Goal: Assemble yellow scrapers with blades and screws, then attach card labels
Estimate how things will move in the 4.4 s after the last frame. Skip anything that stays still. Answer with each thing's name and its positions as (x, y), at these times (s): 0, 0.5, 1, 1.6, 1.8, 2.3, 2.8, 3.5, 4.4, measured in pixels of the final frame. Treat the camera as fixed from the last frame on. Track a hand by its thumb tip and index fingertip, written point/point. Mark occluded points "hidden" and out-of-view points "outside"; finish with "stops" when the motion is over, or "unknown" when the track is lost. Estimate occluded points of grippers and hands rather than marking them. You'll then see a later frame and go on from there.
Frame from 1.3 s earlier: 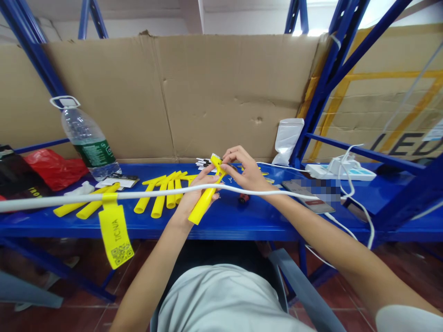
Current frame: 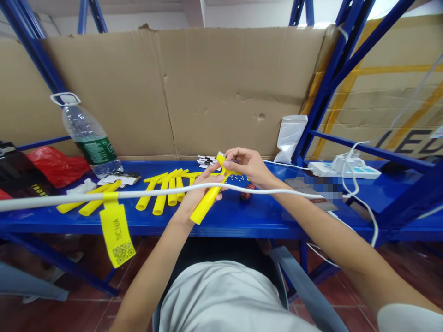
red and black screwdriver: (246, 194) (246, 194) (246, 194) (246, 194) (246, 194) (246, 194) (246, 194) (246, 194) (247, 182)
left hand: (225, 177)/(222, 162) (225, 178)/(221, 163) (225, 178)/(222, 162) (225, 177)/(222, 163) (225, 177)/(222, 163) (225, 177)/(222, 162) (227, 177)/(221, 164) (227, 177)/(221, 166) (220, 174)/(213, 164)
right hand: (222, 165)/(228, 162) (222, 165)/(226, 163) (223, 165)/(225, 164) (222, 166)/(224, 164) (222, 166)/(224, 164) (223, 163)/(224, 164) (223, 164)/(224, 164) (229, 155)/(229, 159) (246, 189)/(239, 183)

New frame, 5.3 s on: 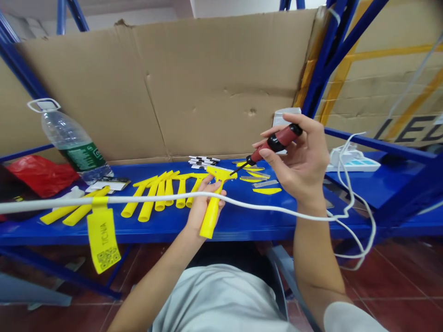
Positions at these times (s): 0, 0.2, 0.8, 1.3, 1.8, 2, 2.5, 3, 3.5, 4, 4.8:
right hand: (261, 153)/(281, 116) (262, 151)/(283, 114) (254, 158)/(274, 122) (256, 157)/(276, 122) (257, 153)/(280, 116) (255, 157)/(272, 116) (263, 165)/(279, 123) (267, 161)/(285, 118) (261, 162)/(283, 122) (259, 161)/(283, 114) (266, 152)/(283, 115)

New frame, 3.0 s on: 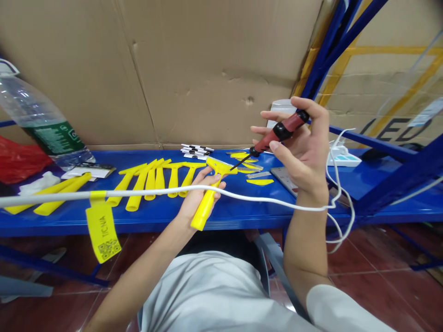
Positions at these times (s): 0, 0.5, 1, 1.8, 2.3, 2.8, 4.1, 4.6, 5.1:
right hand: (268, 150)/(290, 104) (262, 150)/(288, 109) (260, 150)/(288, 99) (268, 141)/(290, 100) (270, 140)/(293, 99) (273, 138)/(295, 97) (266, 144)/(289, 107) (266, 146)/(286, 108) (265, 145)/(285, 106)

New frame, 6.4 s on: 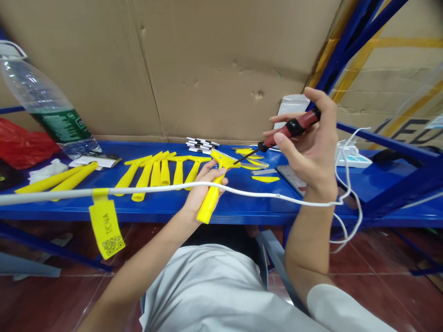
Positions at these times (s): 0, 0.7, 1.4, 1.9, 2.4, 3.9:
right hand: (271, 141)/(305, 93) (264, 153)/(300, 98) (262, 149)/(298, 100) (259, 151)/(299, 99) (263, 151)/(299, 101) (261, 154)/(295, 108)

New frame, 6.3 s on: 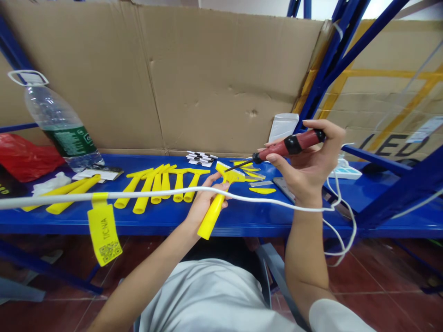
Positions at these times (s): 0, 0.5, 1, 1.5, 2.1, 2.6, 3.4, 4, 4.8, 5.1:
red and black screwdriver: (284, 148) (284, 148) (284, 147) (273, 147) stops
right hand: (264, 162)/(304, 125) (262, 161)/(305, 122) (263, 164)/(315, 119) (265, 164)/(303, 113) (262, 162)/(296, 114) (256, 165)/(292, 118) (254, 166)/(289, 122) (254, 165)/(290, 118) (252, 166)/(286, 126) (251, 166)/(288, 128)

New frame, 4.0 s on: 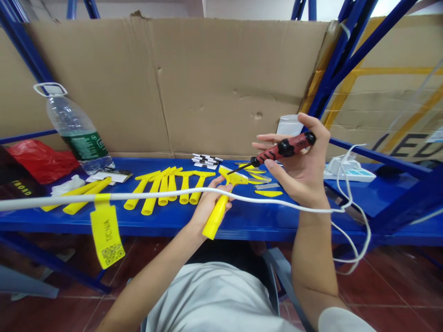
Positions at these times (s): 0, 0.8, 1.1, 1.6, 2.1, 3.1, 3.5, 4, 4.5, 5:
right hand: (259, 168)/(296, 121) (257, 168)/(292, 129) (257, 169)/(294, 131) (261, 167)/(289, 131) (264, 164)/(293, 127) (258, 170)/(288, 132) (258, 169)/(288, 127) (264, 164)/(297, 119) (262, 166)/(294, 118) (261, 166)/(295, 126)

